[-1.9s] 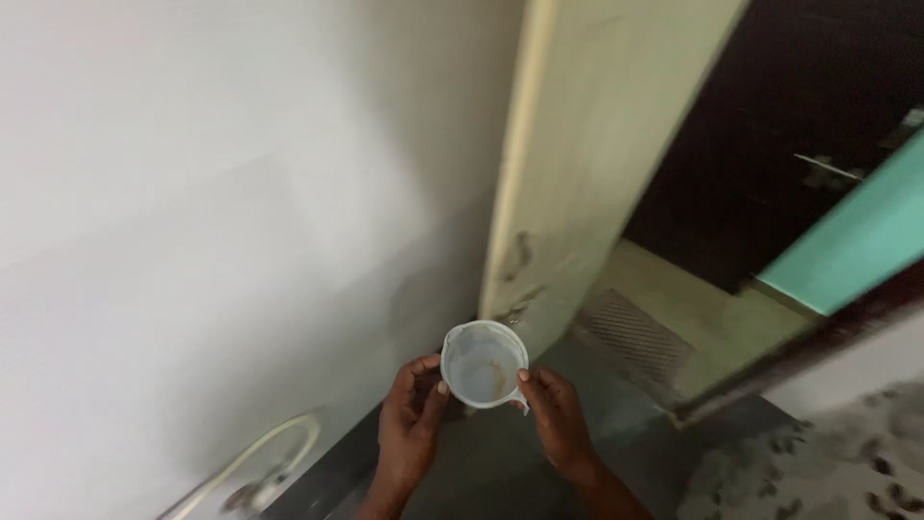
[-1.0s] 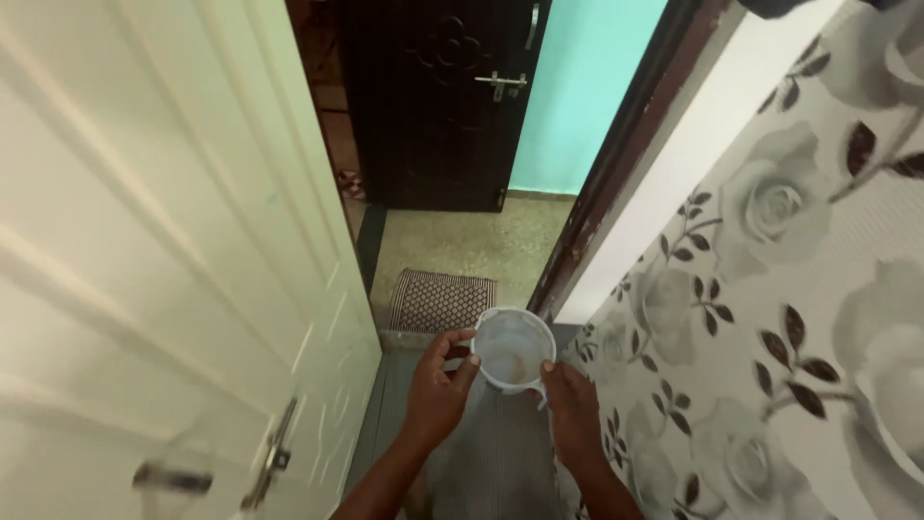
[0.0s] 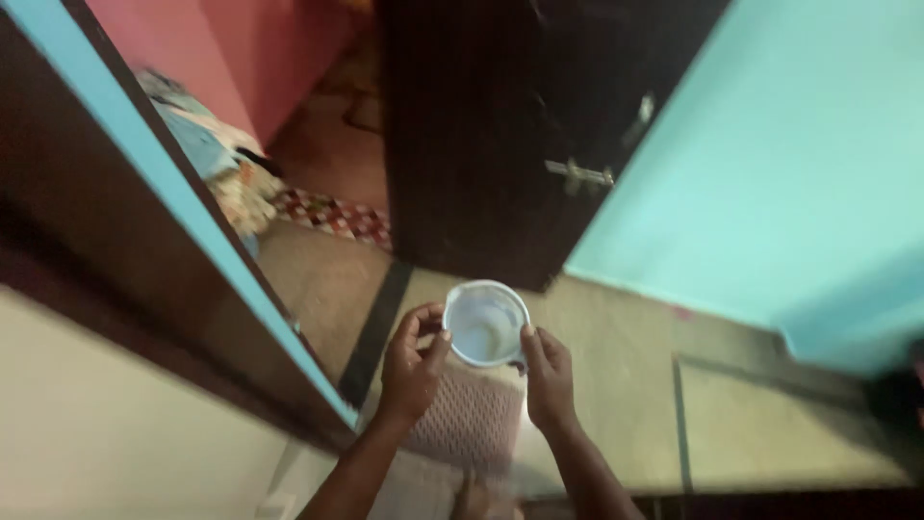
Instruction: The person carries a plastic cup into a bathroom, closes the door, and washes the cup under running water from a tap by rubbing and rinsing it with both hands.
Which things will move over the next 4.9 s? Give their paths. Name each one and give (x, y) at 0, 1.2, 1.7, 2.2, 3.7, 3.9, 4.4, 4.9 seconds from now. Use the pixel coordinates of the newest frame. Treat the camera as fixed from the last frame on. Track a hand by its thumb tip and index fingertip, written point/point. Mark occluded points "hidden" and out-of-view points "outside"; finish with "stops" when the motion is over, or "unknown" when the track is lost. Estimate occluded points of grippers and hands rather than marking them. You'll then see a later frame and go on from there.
white plastic cup: (485, 324) (350, 160) (258, 135) (145, 178) outside outside outside outside
left hand: (448, 333)/(444, 309) (326, 164)/(319, 159) (237, 141)/(224, 142) (126, 190)/(114, 196) outside outside outside outside
right hand: (529, 327)/(510, 350) (371, 149)/(376, 167) (272, 125)/(285, 136) (157, 161)/(172, 168) outside outside outside outside

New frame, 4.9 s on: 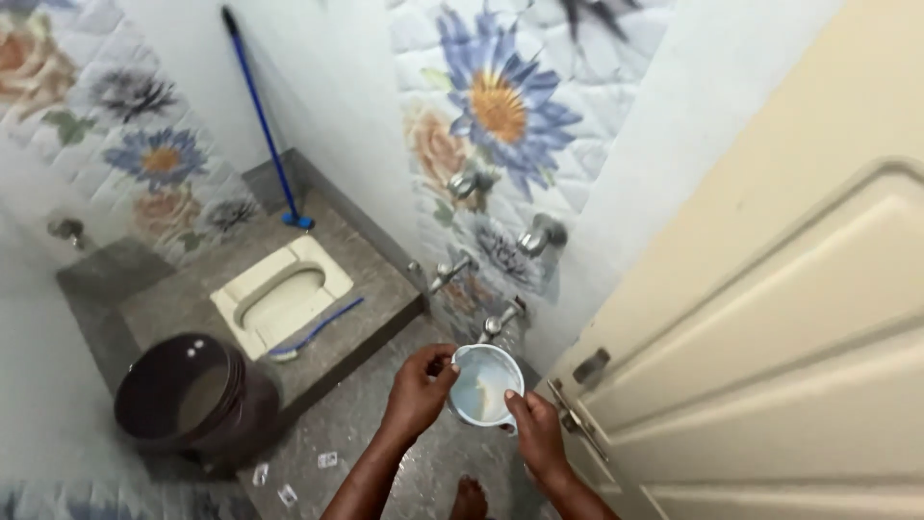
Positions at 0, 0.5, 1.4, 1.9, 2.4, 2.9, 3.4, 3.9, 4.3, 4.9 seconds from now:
white plastic cup: (485, 384) (499, 308) (496, 331) (518, 382) (510, 451) outside outside outside outside outside
cream panelled door: (772, 318) (772, 318) outside outside outside hidden hidden hidden hidden hidden
left hand: (456, 367)/(454, 351) (483, 287)/(490, 276) (493, 323)/(499, 331) (541, 363)/(548, 369) (545, 426)/(557, 431) outside outside outside outside outside
right hand: (511, 393)/(500, 407) (518, 319)/(522, 338) (505, 321)/(517, 344) (510, 390)/(516, 408) (490, 477)/(492, 486) outside outside outside outside outside

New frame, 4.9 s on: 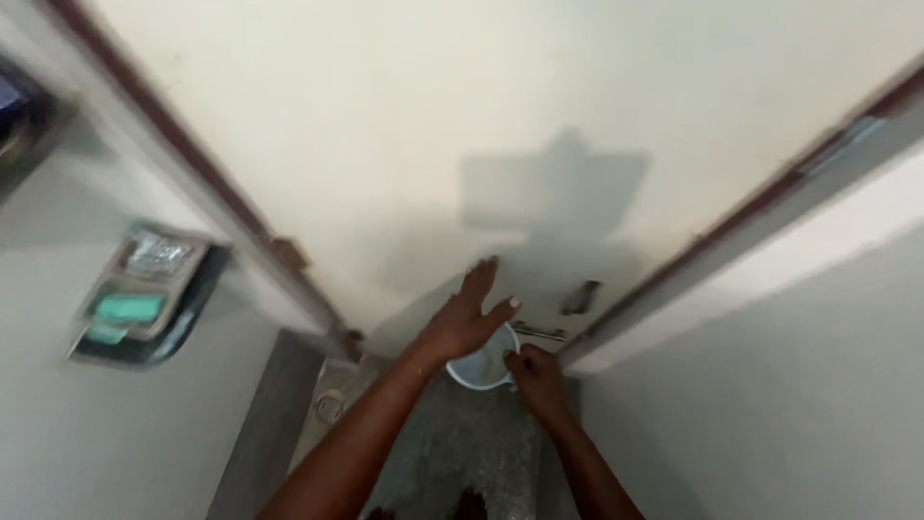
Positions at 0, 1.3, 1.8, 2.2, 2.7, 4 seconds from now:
white plastic cup: (485, 361) outside outside outside outside outside
cream panelled door: (476, 166) outside outside outside outside hidden
left hand: (514, 305)/(489, 260) outside outside outside outside outside
right hand: (506, 353)/(513, 374) outside outside outside outside outside

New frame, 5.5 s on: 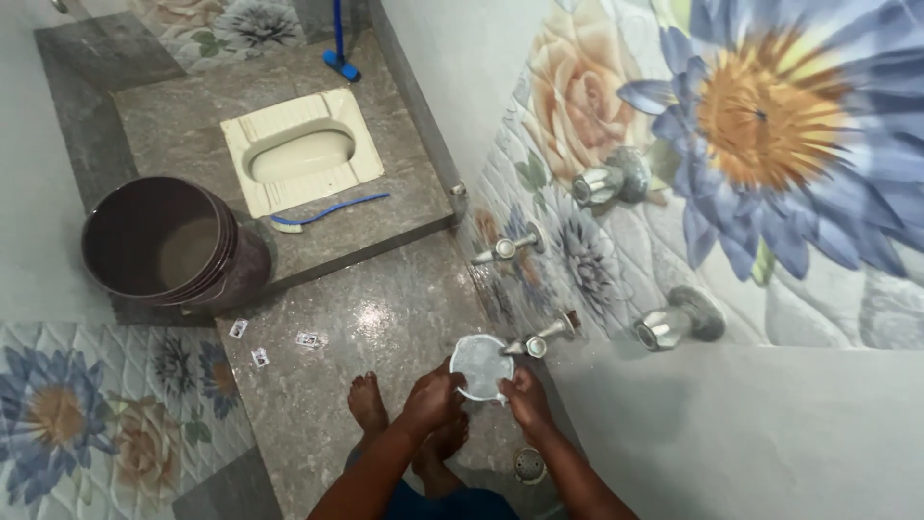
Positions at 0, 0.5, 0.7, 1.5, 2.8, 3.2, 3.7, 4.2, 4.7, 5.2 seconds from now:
white plastic cup: (482, 367) (419, 344) (411, 316) (390, 250) (435, 354) (484, 362) stops
left hand: (461, 394)/(462, 384) (393, 373)/(392, 360) (389, 340)/(383, 324) (377, 278)/(366, 260) (433, 372)/(413, 350) (469, 387)/(464, 363) (479, 389)/(472, 374) stops
right hand: (500, 380)/(503, 383) (456, 326)/(445, 327) (441, 291)/(429, 288) (439, 226)/(432, 222) (457, 310)/(447, 310) (512, 362)/(501, 356) (501, 374)/(497, 367) (504, 374)/(495, 371) (507, 379)/(500, 368) (508, 383)/(506, 368)

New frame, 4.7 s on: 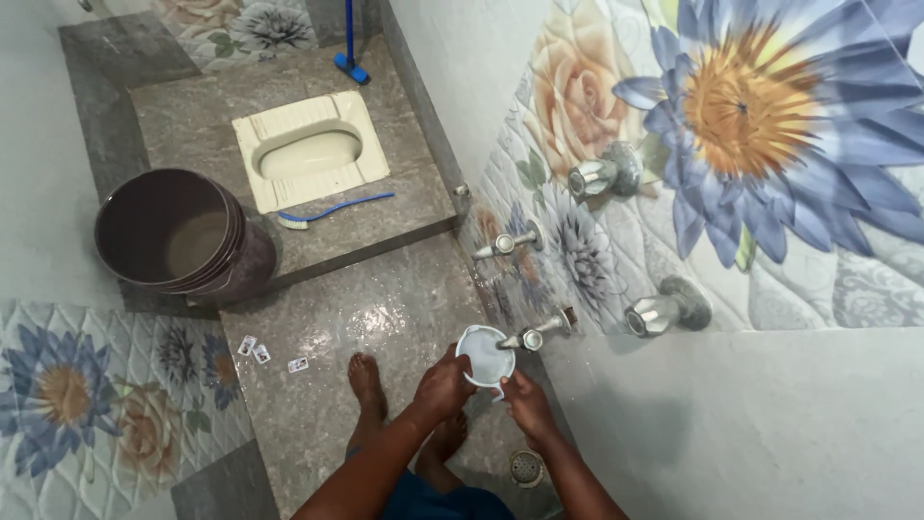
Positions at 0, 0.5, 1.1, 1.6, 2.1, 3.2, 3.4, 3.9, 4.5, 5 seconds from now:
white plastic cup: (485, 355) (487, 359) (488, 360) (430, 360) (237, 390) (118, 466) outside outside outside (291, 415)
left hand: (477, 384)/(471, 369) (481, 386)/(473, 371) (478, 390)/(471, 377) (419, 395)/(406, 386) (260, 423)/(237, 421) (107, 470)/(111, 488) outside outside outside (317, 449)/(289, 456)
right hand: (503, 378)/(496, 368) (504, 382)/(502, 368) (505, 385)/(507, 367) (469, 357)/(463, 373) (258, 322)/(252, 334) (111, 422)/(111, 436) (116, 483)/(120, 500) outside outside (311, 409)/(318, 400)

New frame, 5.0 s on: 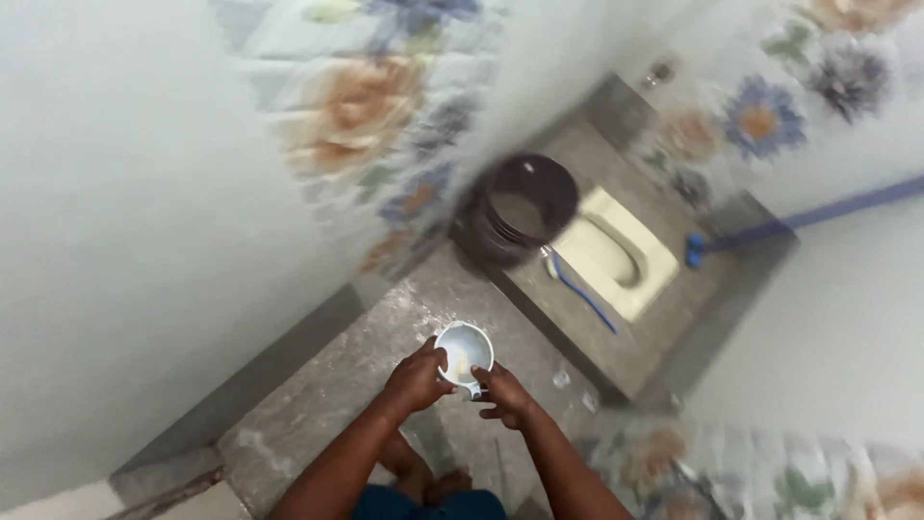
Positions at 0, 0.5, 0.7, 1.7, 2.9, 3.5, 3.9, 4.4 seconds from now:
white plastic cup: (463, 355) (547, 460) (563, 504) outside outside outside (562, 516) (533, 510)
left hand: (453, 391)/(440, 371) (528, 472)/(534, 458) (543, 508)/(552, 489) (549, 514)/(585, 511) (545, 513)/(576, 505) (542, 506)/(571, 501) (531, 492)/(561, 493) (526, 473)/(536, 487)
right hand: (473, 368)/(471, 367) (541, 479)/(532, 475) (548, 518)/(532, 512) outside outside outside outside outside/(513, 512)

